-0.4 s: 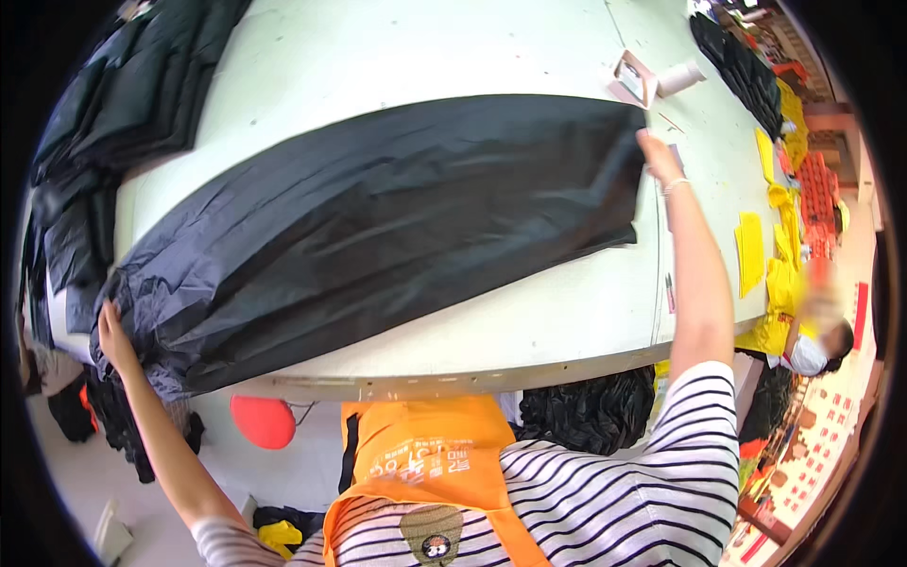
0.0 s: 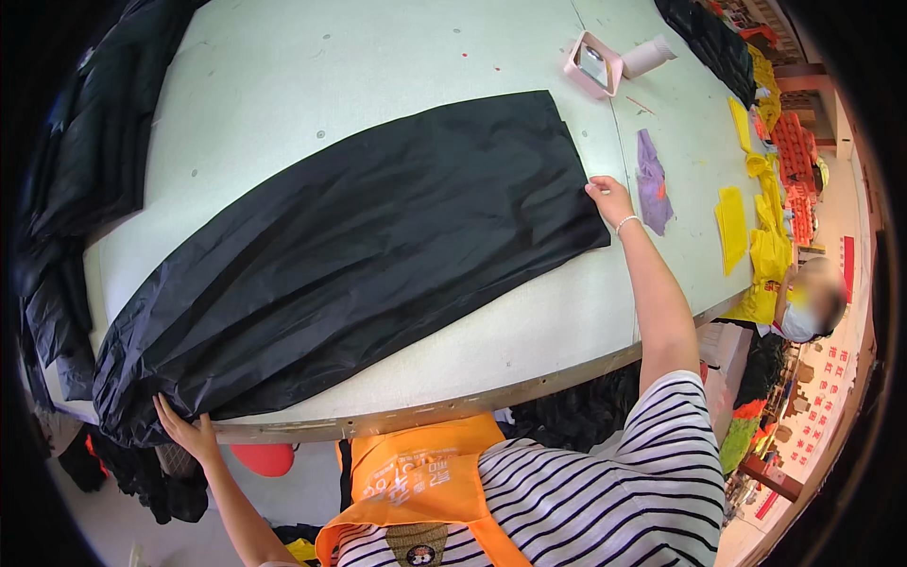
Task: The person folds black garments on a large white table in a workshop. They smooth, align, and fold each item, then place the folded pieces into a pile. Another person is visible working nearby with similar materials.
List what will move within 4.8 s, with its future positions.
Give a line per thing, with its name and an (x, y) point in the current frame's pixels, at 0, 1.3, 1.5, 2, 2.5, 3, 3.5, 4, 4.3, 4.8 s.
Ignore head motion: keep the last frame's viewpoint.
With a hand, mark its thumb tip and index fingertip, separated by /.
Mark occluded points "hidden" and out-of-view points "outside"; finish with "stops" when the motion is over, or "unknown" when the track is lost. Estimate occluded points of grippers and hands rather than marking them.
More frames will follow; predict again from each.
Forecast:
black rain pants: (361, 255) (241, 314) (258, 307) (244, 304) (318, 292) (335, 284) (263, 305) (192, 332) (168, 338) (185, 327)
left hand: (198, 406)/(158, 393) (187, 419)/(157, 417) (201, 423)/(177, 424) (150, 418)/(123, 415) (210, 432)/(189, 408) (205, 440)/(174, 427) (186, 419)/(154, 408) (94, 335)/(91, 332) (94, 355)/(96, 344) (99, 345)/(102, 334)

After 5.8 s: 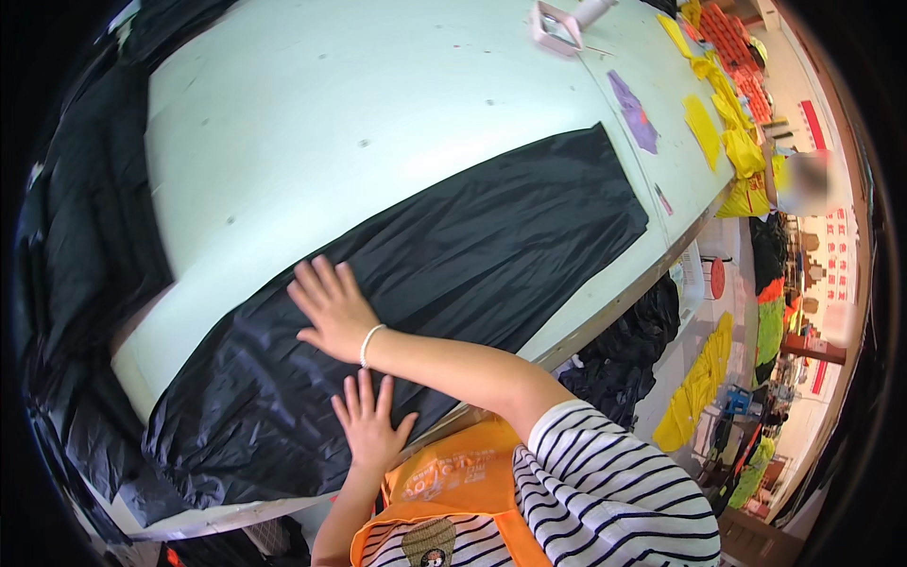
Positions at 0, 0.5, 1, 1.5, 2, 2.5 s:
black rain pants: (411, 305) (473, 265) (455, 286) (378, 332) (378, 384) (348, 399)
left hand: (407, 420)/(382, 385) (393, 429)/(362, 395) (364, 449)/(322, 417) (268, 480)/(254, 446) (263, 481)/(261, 481) (258, 435)/(248, 452)
right hand: (305, 326)/(298, 280) (580, 160)/(596, 140) (615, 242)/(608, 211) (608, 248)/(586, 230) (610, 228)/(607, 224) (475, 297)/(463, 277)

